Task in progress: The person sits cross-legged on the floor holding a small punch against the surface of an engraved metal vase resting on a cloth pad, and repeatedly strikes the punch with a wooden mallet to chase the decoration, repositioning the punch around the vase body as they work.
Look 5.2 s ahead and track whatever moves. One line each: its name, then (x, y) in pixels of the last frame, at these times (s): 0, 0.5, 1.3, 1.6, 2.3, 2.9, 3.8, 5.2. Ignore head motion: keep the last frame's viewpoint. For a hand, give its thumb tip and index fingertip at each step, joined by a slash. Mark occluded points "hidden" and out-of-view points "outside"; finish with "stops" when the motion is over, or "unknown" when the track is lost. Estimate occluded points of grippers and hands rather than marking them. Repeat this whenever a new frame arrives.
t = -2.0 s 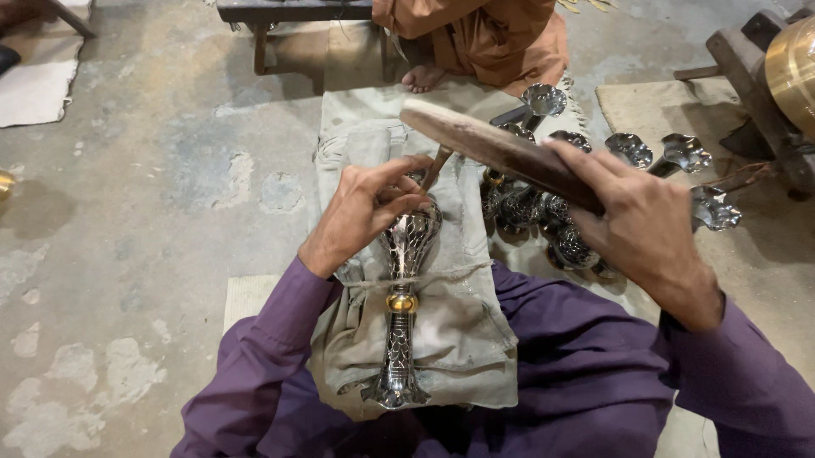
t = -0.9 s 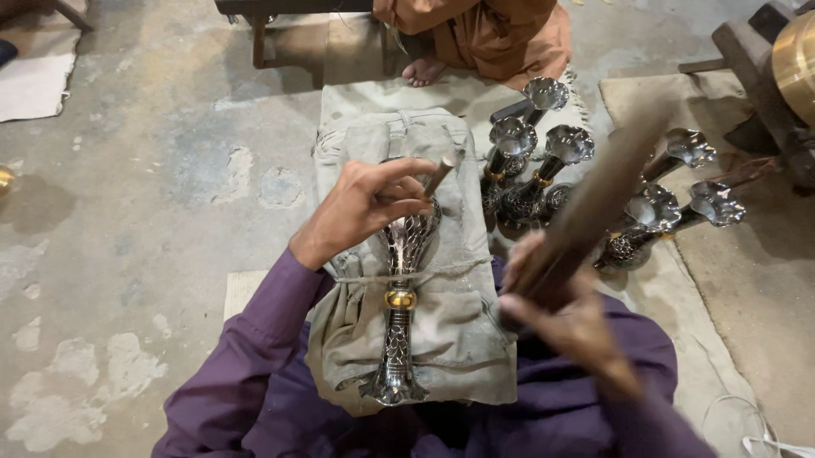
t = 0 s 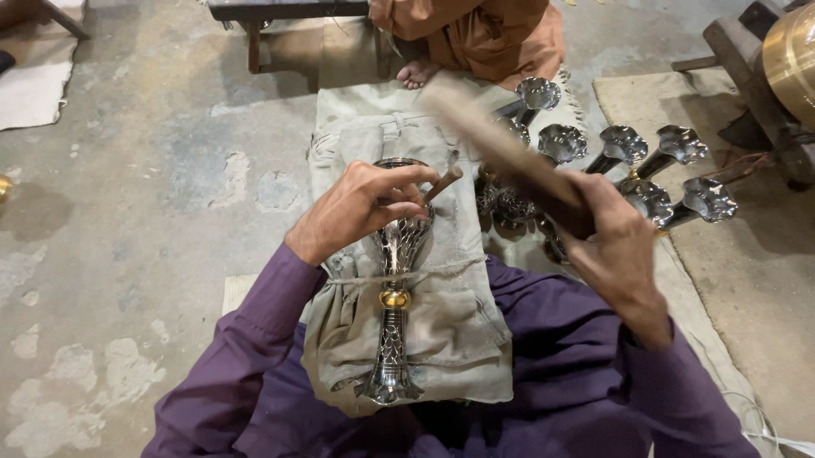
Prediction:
flat wooden mallet: (528, 172) (540, 161) (555, 180) (522, 191) (526, 189) (545, 212) (520, 202) (506, 189)
small metal punch: (437, 188) (440, 188) (444, 188) (442, 189) (442, 191) (403, 179) (413, 218) (418, 224)
left hand: (424, 213)/(442, 177) (424, 212)/(443, 176) (427, 211)/(449, 178) (427, 212)/(450, 176) (425, 217)/(449, 179) (399, 209)/(402, 168) (411, 246)/(410, 201) (414, 251)/(415, 206)
right hand: (550, 217)/(562, 173) (543, 218)/(556, 191) (545, 230)/(544, 195) (549, 226)/(551, 190) (561, 226)/(565, 183) (537, 274)/(548, 239) (554, 252)/(548, 190) (555, 216)/(520, 155)

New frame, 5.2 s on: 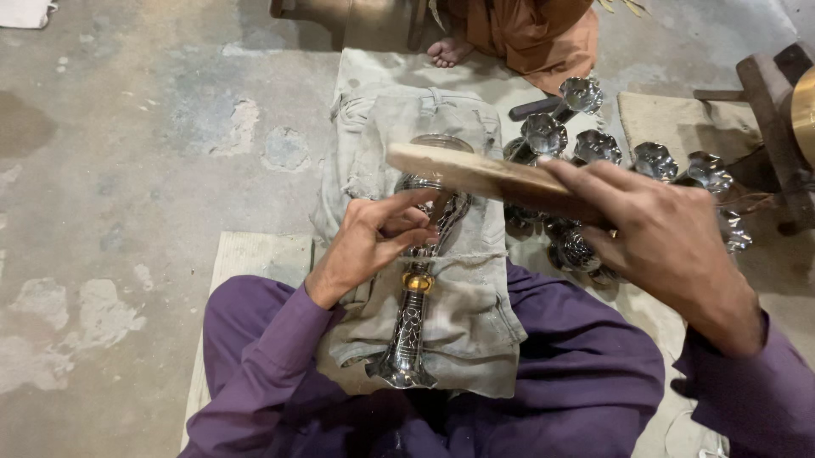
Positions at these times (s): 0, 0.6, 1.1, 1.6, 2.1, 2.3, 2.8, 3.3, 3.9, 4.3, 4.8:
flat wooden mallet: (535, 188) (541, 156) (545, 143) (562, 146) (556, 198) (566, 222) (538, 205) (552, 191) (532, 146) (565, 188) (572, 181)
small metal punch: (438, 209) (441, 206) (441, 210) (441, 214) (439, 218) (415, 200) (435, 200) (423, 200) stops
left hand: (428, 236)/(438, 190) (429, 235)/(440, 191) (429, 238)/(439, 192) (428, 241)/(440, 197) (424, 243)/(437, 204) (416, 224)/(421, 184) (433, 226)/(432, 184) (428, 226)/(418, 184) stops
right hand: (578, 224)/(559, 156) (575, 218)/(563, 149) (582, 218)/(570, 149) (585, 230)/(570, 164) (585, 242)/(571, 181) (602, 249)/(579, 194) (586, 241)/(563, 183) (576, 213)/(560, 161) (578, 197)/(562, 138) (588, 204)/(566, 161) (595, 198)/(580, 153)

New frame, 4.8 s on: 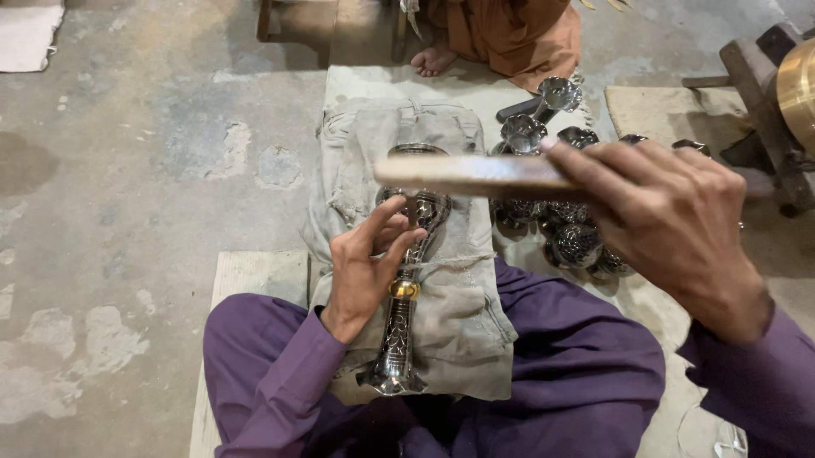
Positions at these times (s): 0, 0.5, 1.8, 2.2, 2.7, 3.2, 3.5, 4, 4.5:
flat wooden mallet: (554, 178) (549, 182) (547, 172) (551, 185) (541, 180) (534, 181) (523, 172) (515, 177) (555, 162)
small metal punch: (411, 212) (416, 212) (424, 208) stops
left hand: (414, 233)/(403, 196) (416, 235)/(408, 196) (422, 236)/(418, 192) (420, 235)/(422, 190) stops
right hand: (579, 194)/(559, 150) (587, 196)/(567, 152) (590, 200)/(578, 150) (590, 201)/(572, 156) (586, 196)/(564, 156) (571, 187)/(559, 151) (566, 185)/(547, 147) (562, 188)/(548, 145) (565, 183)/(552, 158)

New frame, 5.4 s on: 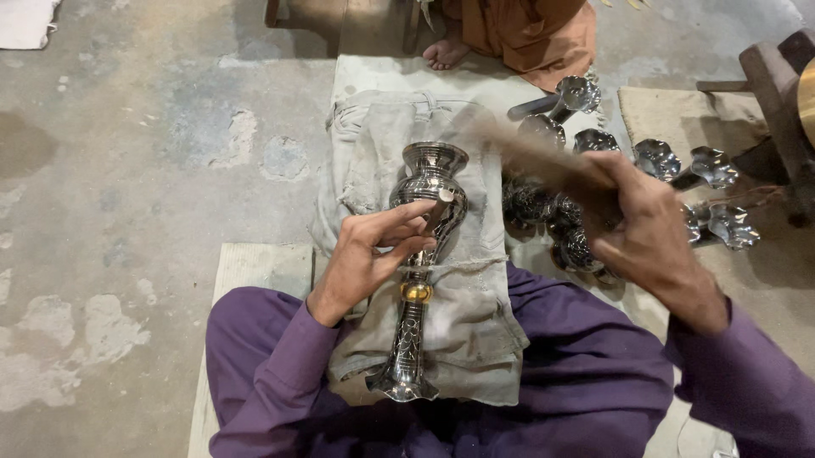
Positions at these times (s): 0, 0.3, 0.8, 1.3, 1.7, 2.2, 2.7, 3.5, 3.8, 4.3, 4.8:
flat wooden mallet: (563, 172) (563, 195) (558, 155) (668, 205) (563, 207) (532, 215) (541, 223) (562, 211) (604, 190) (614, 189) (621, 190)
small metal punch: (436, 214) (433, 210) (433, 206) (411, 205) (443, 213) (453, 212) (449, 216) (452, 213) (456, 213) (457, 211) (450, 208)
left hand: (424, 244)/(433, 200) (429, 240)/(430, 194) (423, 238)/(430, 192) (414, 229)/(410, 191) (439, 234)/(447, 196) (443, 233)/(460, 198) (441, 232)/(455, 198) (443, 233)/(457, 197) (443, 234)/(460, 196) (444, 232)/(461, 194) (444, 232)/(454, 190)
right hand: (587, 200)/(580, 163) (599, 207)/(575, 168) (590, 178)/(580, 141) (534, 299)/(555, 265) (516, 288)/(528, 266) (556, 252)/(562, 201) (571, 241)/(579, 199) (588, 232)/(599, 188) (598, 231)/(613, 186) (597, 234)/(613, 191) (599, 231)/(611, 194)

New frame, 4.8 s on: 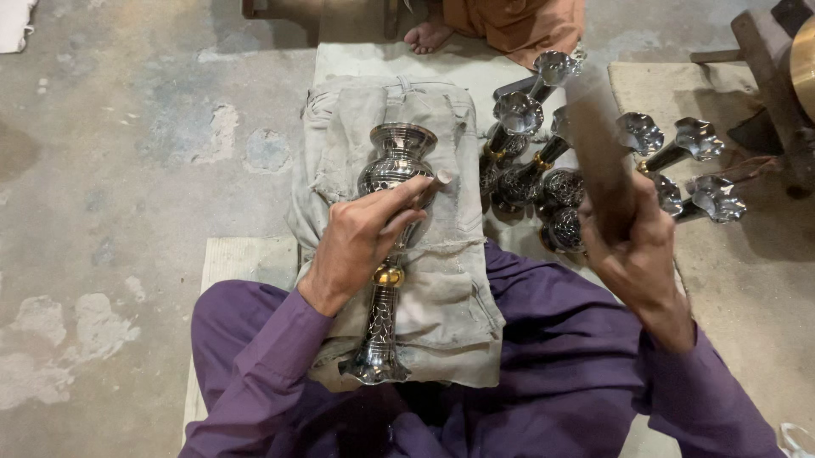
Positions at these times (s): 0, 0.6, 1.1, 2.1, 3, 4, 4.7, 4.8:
flat wooden mallet: (601, 165) (565, 191) (589, 165) (556, 184) (584, 156) (542, 196) (601, 158) (553, 189)
right hand: (582, 209)/(590, 170) (583, 208)/(589, 168) (597, 209)/(606, 161) (592, 209)/(589, 166) (580, 204)/(591, 148) (587, 214)/(588, 164) (603, 201)/(608, 149) (600, 203)/(595, 155)

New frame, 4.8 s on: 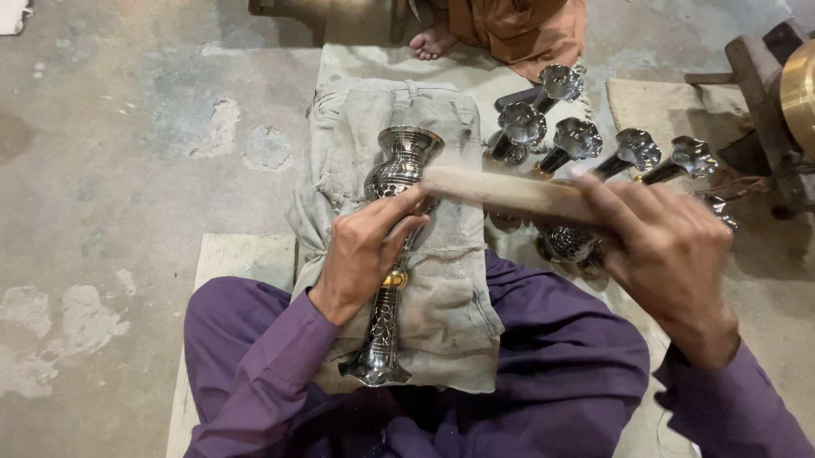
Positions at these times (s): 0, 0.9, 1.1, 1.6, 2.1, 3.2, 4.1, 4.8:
flat wooden mallet: (554, 200) (587, 179) (590, 168) (592, 144) (595, 158) (573, 130) (537, 171) (520, 153)
right hand: (599, 215)/(597, 168) (597, 217)/(606, 156) (589, 211)/(591, 161) (589, 209)/(584, 150) (576, 197)/(572, 141) (567, 186)/(567, 132) (506, 257)/(518, 233) (558, 207)/(548, 160)

